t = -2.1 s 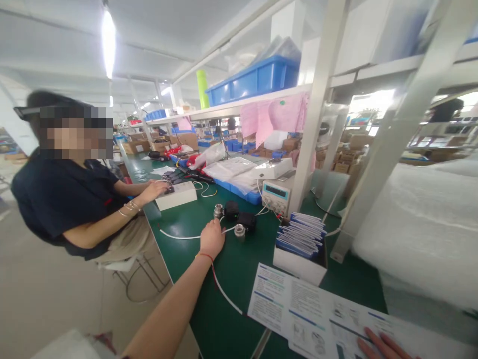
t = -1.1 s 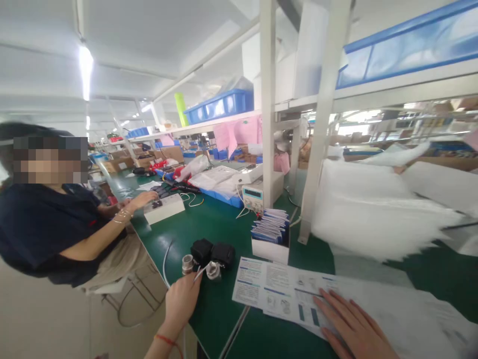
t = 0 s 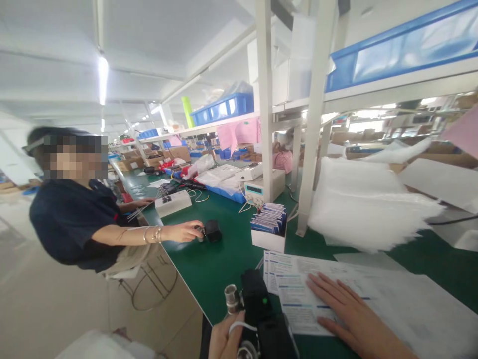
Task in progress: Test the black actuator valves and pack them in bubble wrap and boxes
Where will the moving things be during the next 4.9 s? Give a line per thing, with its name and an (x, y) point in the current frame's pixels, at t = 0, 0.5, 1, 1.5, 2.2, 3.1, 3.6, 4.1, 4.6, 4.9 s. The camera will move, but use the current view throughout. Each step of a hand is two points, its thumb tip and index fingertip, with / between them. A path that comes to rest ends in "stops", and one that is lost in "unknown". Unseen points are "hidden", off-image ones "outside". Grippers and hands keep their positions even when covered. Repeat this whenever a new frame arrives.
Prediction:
black actuator valve with white cable: (271, 309) (305, 342) outside outside outside (330, 354) (336, 350) outside (335, 344) (339, 338)
black actuator valve with white cable: (247, 285) (272, 305) (289, 305) stops
printed instruction sheets: (344, 299) (367, 305) stops
right hand: (317, 314)/(304, 284) outside/(301, 300) outside/(311, 341) outside (390, 357)/(340, 349) (366, 357)/(318, 358) outside outside outside outside/(332, 343)

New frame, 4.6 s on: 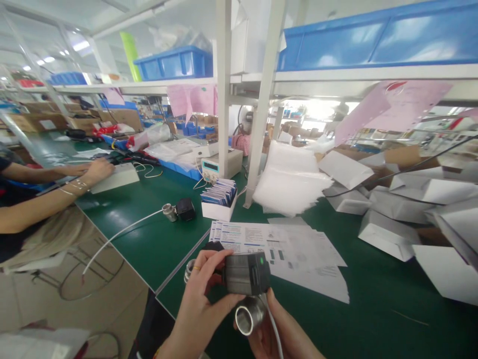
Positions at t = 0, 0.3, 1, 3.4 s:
black actuator valve with white cable: (247, 278) (250, 273) (253, 315) (223, 281)
left hand: (236, 289)/(234, 255) (231, 274)/(231, 248) (249, 342)/(257, 285) (229, 296)/(213, 272)
right hand: (265, 285)/(241, 296) (256, 297)/(247, 279) (244, 322)/(245, 285) (251, 325)/(249, 334)

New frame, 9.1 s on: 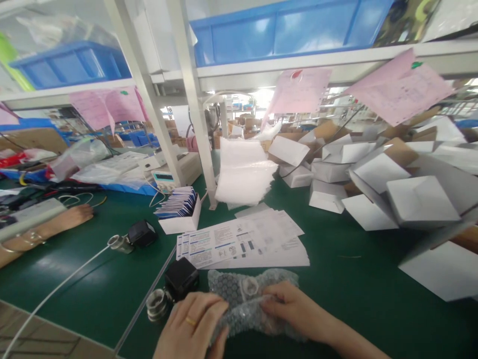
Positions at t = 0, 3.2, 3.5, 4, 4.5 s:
black actuator valve with white cable: (243, 302) (253, 318) (232, 299) (232, 304) (235, 299)
bubble wrap bag: (248, 299) (253, 318) (230, 297) (230, 302) (233, 297)
small white cardboard box: hidden (228, 298) (232, 291) stops
left hand: (219, 326)/(228, 305) (204, 301)/(199, 323) (201, 298)/(194, 332) (227, 321)/(211, 269) (243, 324)/(223, 274)
right hand: (261, 307)/(272, 321) (272, 318)/(254, 280) (262, 323)/(230, 279) (253, 327)/(226, 281) (249, 333)/(227, 284)

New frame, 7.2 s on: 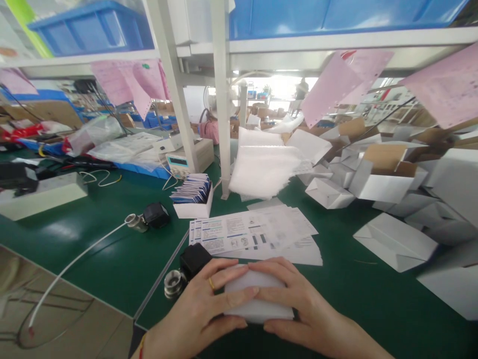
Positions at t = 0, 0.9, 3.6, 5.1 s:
black actuator valve with white cable: (193, 262) (193, 262) (198, 271) (213, 270)
left hand: (241, 318)/(256, 291) (236, 314)/(252, 308) unknown
right hand: (267, 325)/(244, 302) (261, 318)/(244, 290) (200, 285)/(188, 255) (219, 281)/(217, 254)

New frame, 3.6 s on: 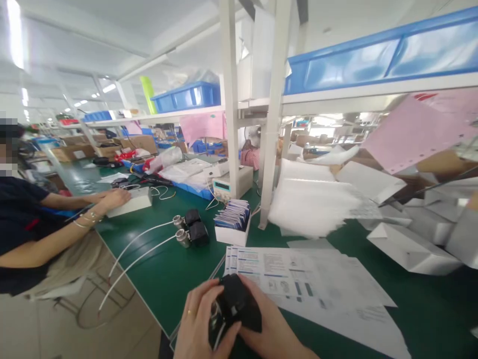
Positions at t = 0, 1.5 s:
black actuator valve with white cable: (237, 304) (254, 308)
right hand: (238, 323)/(228, 282) (262, 327)/(257, 290)

